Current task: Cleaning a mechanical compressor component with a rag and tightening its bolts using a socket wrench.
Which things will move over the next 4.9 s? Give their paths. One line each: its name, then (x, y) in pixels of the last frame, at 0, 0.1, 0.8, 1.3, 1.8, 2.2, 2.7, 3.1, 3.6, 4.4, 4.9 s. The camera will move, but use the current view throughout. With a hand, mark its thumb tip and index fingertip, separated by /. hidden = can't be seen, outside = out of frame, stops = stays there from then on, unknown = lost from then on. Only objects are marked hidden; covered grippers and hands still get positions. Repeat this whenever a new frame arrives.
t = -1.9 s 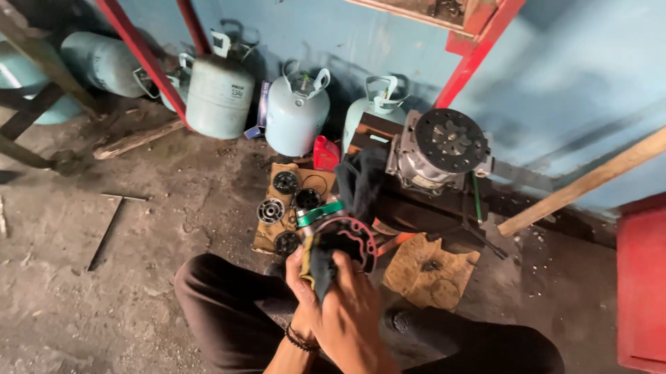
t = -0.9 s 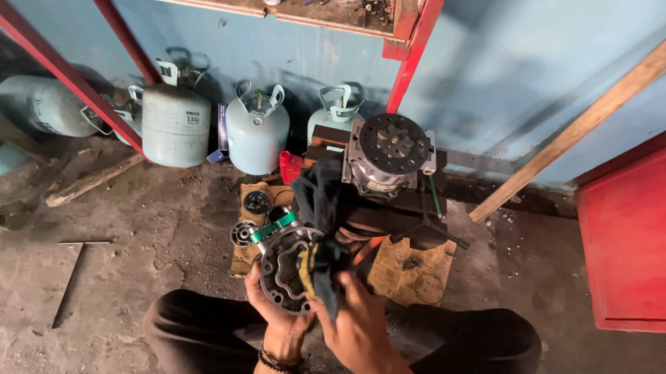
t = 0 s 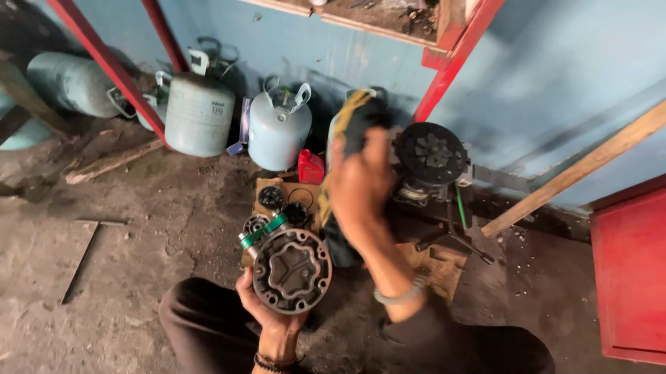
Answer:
round metal compressor head cover with green port caps: (290, 269) (286, 271) (338, 225) (337, 210) (341, 211) (341, 211) (345, 212) (345, 212) (344, 212) (334, 214) (281, 223)
dark gray rag with yellow print: (346, 171) (335, 187) (466, 213) (374, 212) (464, 214) (443, 218) (450, 216) (445, 220) (437, 222) (428, 214) (346, 218)
left hand: (249, 270)/(278, 241) (249, 266)/(279, 239) (298, 216)/(326, 201) (300, 216)/(322, 200) (303, 201)/(324, 191) (307, 198)/(327, 192) (310, 196)/(329, 199) (310, 196)/(329, 202) (308, 200)/(327, 199) (300, 205)/(327, 190) (242, 221)/(269, 194)
right hand: (341, 143)/(360, 134) (321, 179)/(332, 164) (495, 198)/(501, 184) (321, 229)/(334, 234) (493, 165)/(495, 161) (469, 176)/(474, 190) (436, 192)/(466, 155) (449, 189)/(459, 176) (451, 187)/(468, 185) (436, 207)/(463, 208) (327, 148)/(327, 127)

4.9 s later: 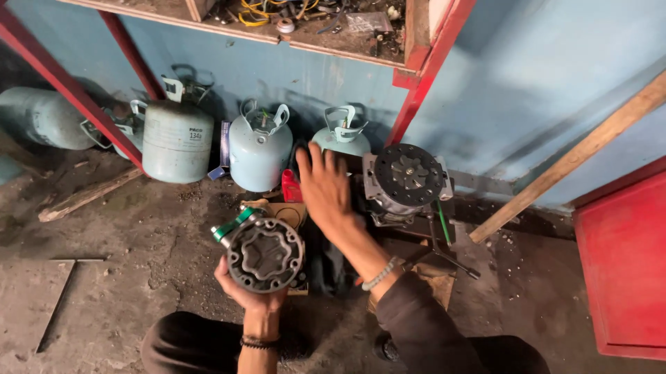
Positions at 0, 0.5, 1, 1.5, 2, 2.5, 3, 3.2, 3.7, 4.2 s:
round metal compressor head cover with green port caps: (264, 253) (271, 254) (291, 244) (343, 223) (390, 131) (423, 151) (423, 153) (423, 156) (426, 161) (423, 166)
dark gray rag with yellow print: (327, 247) (323, 219) (332, 211) (365, 248) stops
left hand: (223, 256)/(250, 225) (228, 256)/(257, 225) (245, 239)/(279, 212) (325, 223)/(344, 186) (404, 151)/(408, 82) (412, 186)/(445, 122) (414, 189)/(445, 122) (418, 189)/(444, 127) (425, 192)/(448, 133) (424, 194)/(445, 139)
right hand: (306, 172)/(304, 152) (304, 210)/(315, 176) (335, 260)/(330, 220) (387, 282)/(397, 238) (416, 272)/(424, 236) (431, 263)/(439, 229) (443, 250)/(452, 215) (447, 222)/(461, 191) (443, 212)/(458, 184) (443, 221)/(455, 195)

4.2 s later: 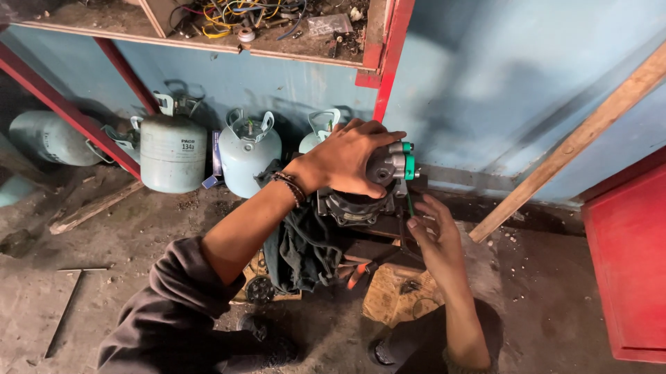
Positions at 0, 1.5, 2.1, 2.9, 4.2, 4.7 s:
round metal compressor head cover with green port caps: (379, 166) (386, 136) (382, 141) (380, 167) (388, 171) (386, 169)
left hand: (380, 194)/(401, 138) (387, 95)/(383, 93) (396, 179)/(393, 114) (372, 199)/(395, 143) (377, 203)/(401, 147) (377, 206)/(396, 140)
right hand: (410, 222)/(426, 196) (356, 174)/(371, 153) (355, 194)/(368, 168) (411, 210)/(410, 189) (409, 175)/(412, 175) (408, 173)/(409, 174)

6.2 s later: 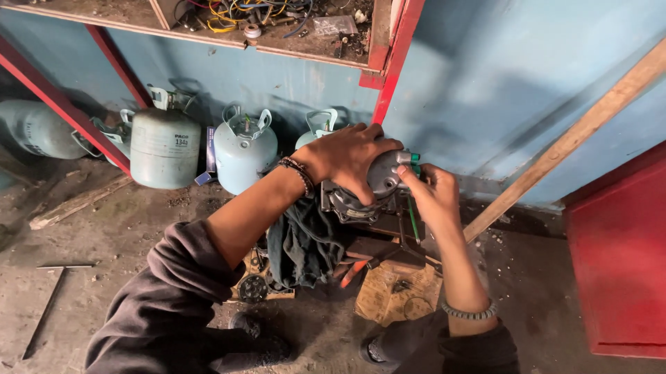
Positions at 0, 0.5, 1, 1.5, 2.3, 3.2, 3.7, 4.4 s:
round metal compressor head cover with green port caps: (381, 172) (370, 170) (373, 168) (372, 168) (369, 166) stops
left hand: (369, 206)/(398, 149) (372, 151)/(375, 130) (371, 154)/(373, 133) (370, 154)/(371, 134) (364, 204)/(345, 125) (355, 212)/(345, 142) (348, 205)/(355, 133) (346, 206)/(359, 137)
right hand: (400, 167)/(408, 182) (399, 170)/(408, 186) (402, 170)/(409, 185) (400, 166)/(408, 181) (395, 164)/(403, 178) (397, 166)/(408, 185) (394, 170)/(407, 192) (399, 174)/(410, 197)

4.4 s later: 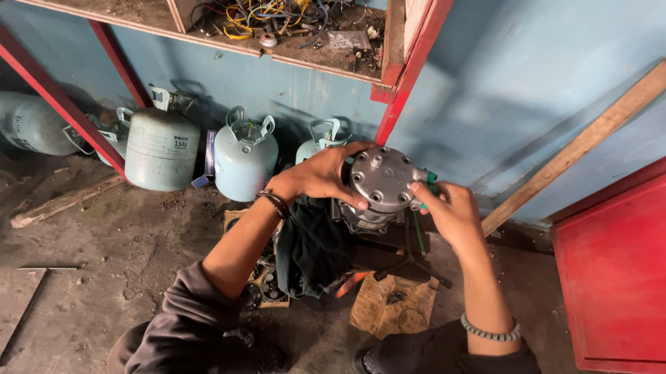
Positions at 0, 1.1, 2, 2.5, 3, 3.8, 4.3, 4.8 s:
round metal compressor head cover with green port caps: (383, 179) (383, 180) (389, 178) (397, 159) (391, 174) (392, 163) (384, 170) (381, 170)
left hand: (368, 215)/(377, 149) (378, 217)/(365, 150) (384, 215)/(375, 148) (395, 208)/(377, 124) (386, 143)/(391, 146) (346, 123)/(351, 148) (348, 145)/(346, 162) (350, 151)/(347, 169)
right hand: (413, 186)/(422, 208) (409, 178)/(418, 192) (418, 179)/(427, 195) (420, 152)/(433, 149) (404, 153)/(415, 140) (421, 145)/(416, 152) (401, 148)/(399, 148) (376, 217)/(400, 140)

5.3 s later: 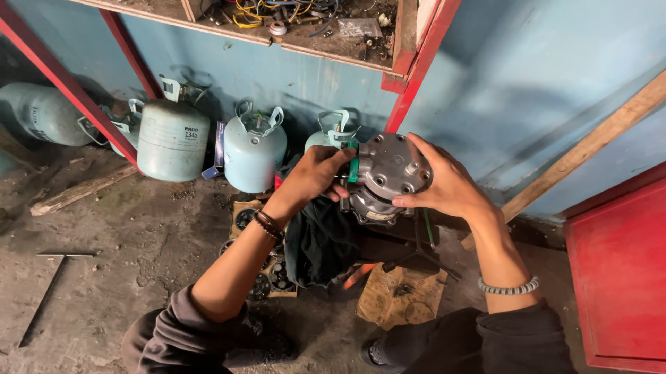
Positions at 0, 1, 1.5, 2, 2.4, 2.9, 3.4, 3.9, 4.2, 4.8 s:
left hand: (355, 151)/(351, 169) (357, 168)/(344, 177) (360, 169)/(341, 172) (388, 180)/(383, 140) (388, 183)/(381, 142) (411, 165)/(390, 149) (409, 168)/(392, 147) (407, 164)/(388, 147) (415, 188)/(400, 139) (398, 211)/(393, 140)
right hand: (391, 210)/(408, 136) (396, 214)/(407, 142) (396, 213)/(405, 141) (392, 213)/(401, 142) (393, 214)/(401, 142) (398, 188)/(406, 137) (409, 115)/(398, 147) (397, 114)/(395, 138) (406, 103)/(405, 122) (403, 137)/(405, 142)

